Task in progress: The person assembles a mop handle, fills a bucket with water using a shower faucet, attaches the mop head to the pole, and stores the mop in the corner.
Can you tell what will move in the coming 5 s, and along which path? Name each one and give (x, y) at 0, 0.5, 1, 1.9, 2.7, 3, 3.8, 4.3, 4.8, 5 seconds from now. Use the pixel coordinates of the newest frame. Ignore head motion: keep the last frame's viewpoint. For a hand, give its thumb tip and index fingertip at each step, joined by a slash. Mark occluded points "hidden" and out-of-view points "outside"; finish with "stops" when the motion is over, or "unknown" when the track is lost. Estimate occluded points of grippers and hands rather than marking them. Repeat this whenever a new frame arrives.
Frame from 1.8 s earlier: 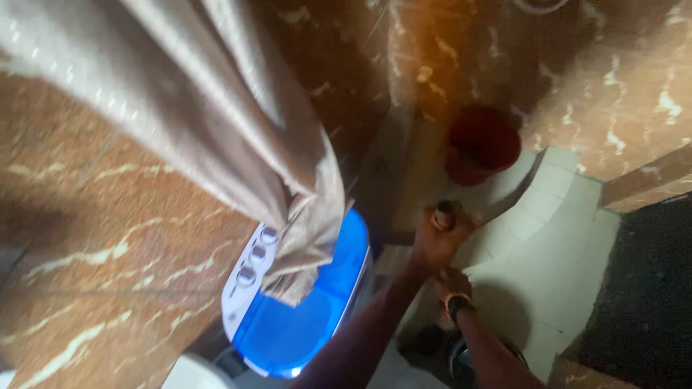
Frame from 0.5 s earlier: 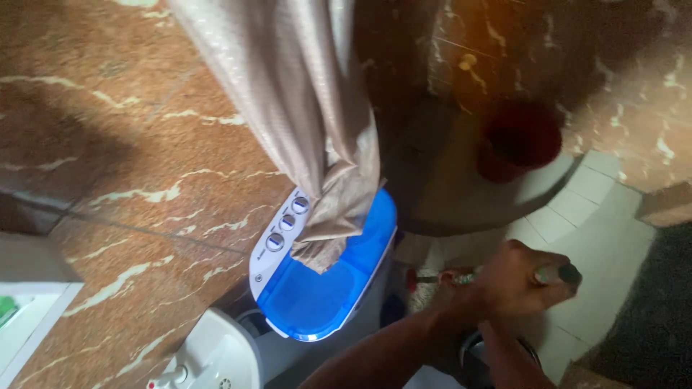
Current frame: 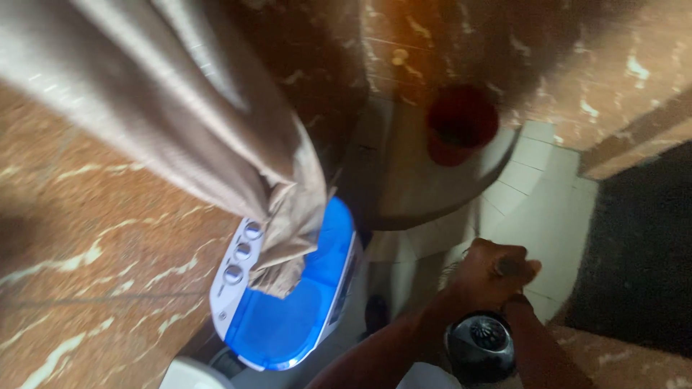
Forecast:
string mop with green floral handle: (492, 270) (524, 263) (510, 252) (505, 237) (502, 234) (516, 220) (554, 150) (511, 115) (435, 89) (372, 84)
left hand: (536, 269)/(509, 282) (540, 251)/(522, 264) (548, 210)/(523, 230) (565, 207)/(542, 211) (531, 210)/(525, 213) (521, 221)/(526, 213) (517, 242)/(511, 217) (472, 203)/(479, 211) (417, 171)/(419, 167) (377, 169)/(383, 171)
right hand: (470, 265)/(474, 266) (504, 268)/(511, 265) (477, 249)/(478, 251) (504, 238)/(489, 235) (488, 256)/(487, 251) (498, 237)/(502, 252) (514, 164)/(514, 187) (476, 121)/(469, 129) (446, 110)/(401, 122) (378, 106)/(354, 135)

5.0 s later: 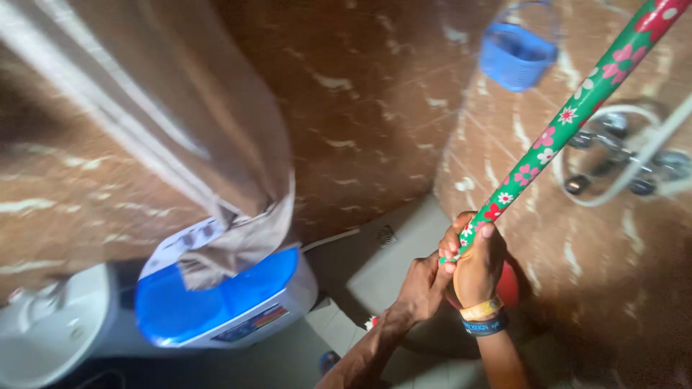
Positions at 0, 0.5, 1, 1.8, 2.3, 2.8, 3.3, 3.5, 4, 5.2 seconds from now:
string mop with green floral handle: (497, 207) (396, 185) (328, 204) (216, 234) (173, 274) (190, 285) (207, 282) (204, 285) (206, 288) (237, 292)
left hand: (453, 264)/(451, 268) (348, 269)/(354, 267) (212, 319)/(237, 309) (88, 362)/(117, 338) (100, 340)/(109, 330) (135, 337)/(136, 332) (151, 341)/(143, 325) (152, 341)/(139, 326) (146, 343)/(128, 336) outside
right hand: (493, 227)/(456, 230) (354, 223)/(338, 237) (205, 279)/(205, 288) (35, 345)/(52, 349) (63, 339)/(73, 333) (113, 333)/(120, 329) (148, 322)/(159, 323) (149, 323)/(160, 320) (155, 327)/(164, 313) outside

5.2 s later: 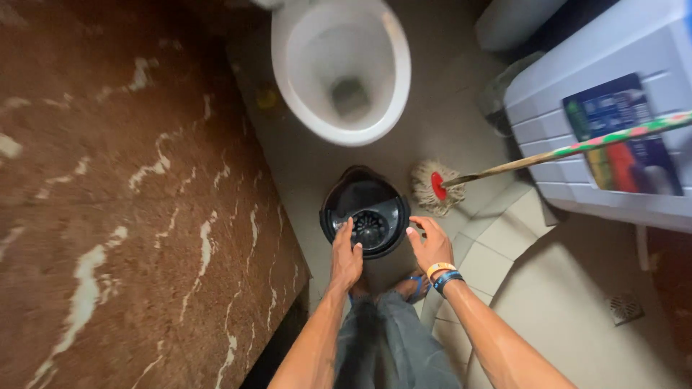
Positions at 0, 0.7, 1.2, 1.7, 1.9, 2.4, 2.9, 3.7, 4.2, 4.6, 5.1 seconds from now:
brown mop bucket with black wringer: (364, 214) (368, 206) (370, 207) (387, 214) (405, 223) (502, 311) outside outside outside outside outside
left hand: (357, 244)/(348, 218) (352, 225)/(325, 222) (355, 224)/(332, 224) (365, 229)/(345, 228) (377, 237)/(354, 233) (466, 308)/(433, 287) (534, 365)/(516, 354) (564, 388)/(550, 368) outside outside outside
right hand: (410, 229)/(413, 218) (389, 217)/(415, 192) (390, 215)/(415, 203) (410, 224)/(440, 211) (431, 239)/(468, 228) (532, 351)/(571, 353) outside outside outside outside outside

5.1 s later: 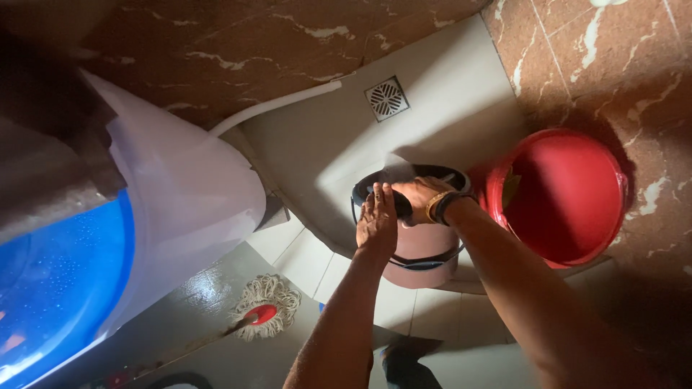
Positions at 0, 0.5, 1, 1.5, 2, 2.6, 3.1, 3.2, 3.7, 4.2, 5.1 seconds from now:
brown mop bucket with black wringer: (414, 227) (419, 230) (424, 238) (433, 246) (435, 246) (428, 245) (404, 183) (409, 172) (412, 156) (425, 163) (427, 118)
red plastic bucket: (557, 198) (557, 198) (557, 198) (557, 198) (557, 198) (557, 198) (557, 198) (557, 198) (557, 198) (557, 198) (570, 146)
left hand: (389, 224)/(384, 184) (387, 221)/(385, 184) (387, 222)/(385, 186) (387, 224)/(385, 187) (386, 225)/(384, 188) (384, 221)/(381, 186) (361, 212)/(347, 196) (367, 209)/(349, 194) (369, 214)/(351, 191) (385, 212)/(361, 189) (474, 182)/(449, 172)
right hand: (403, 220)/(397, 195) (406, 220)/(402, 204) (410, 221)/(401, 205) (414, 223)/(404, 206) (412, 221)/(403, 202) (409, 227)/(398, 202) (399, 225)/(394, 197) (403, 211)/(397, 192) (409, 205)/(402, 189) (424, 230)/(429, 193) (534, 199)/(548, 199)

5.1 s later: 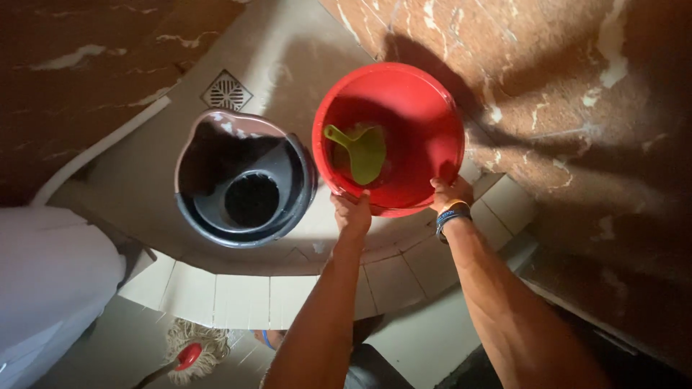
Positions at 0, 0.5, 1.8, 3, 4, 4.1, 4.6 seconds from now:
brown mop bucket with black wringer: (244, 178) (244, 178) (244, 178) (244, 178) (282, 206) (283, 207) (308, 176)
red plastic bucket: (389, 139) (393, 145) (439, 165) (499, 260) stops
left hand: (366, 193)/(344, 193) (356, 206)/(329, 196) (393, 217)/(365, 199) (327, 238)/(296, 237) (277, 249)/(255, 255) (278, 251)/(255, 255) (297, 220)/(267, 221)
right hand: (434, 179)/(449, 171) (438, 195)/(447, 184) (478, 223)/(494, 210) (419, 241)/(455, 214) (316, 235)/(349, 217) (319, 235)/(351, 219) (337, 214)/(371, 204)

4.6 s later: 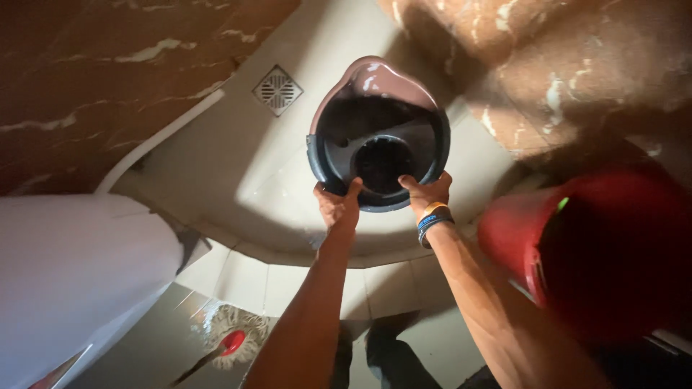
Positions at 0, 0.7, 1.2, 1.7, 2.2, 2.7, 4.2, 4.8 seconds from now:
brown mop bucket with black wringer: (378, 135) (426, 90) (431, 84) hidden hidden hidden hidden hidden
left hand: (360, 182)/(324, 182) (386, 141)/(350, 141) (385, 138)/(344, 134) (386, 117)/(338, 105) (501, 28)/outside unknown
right hand: (401, 178)/(433, 170) (423, 145)/(453, 146) (427, 137)/(467, 142) (430, 106)/(470, 91) outside unknown

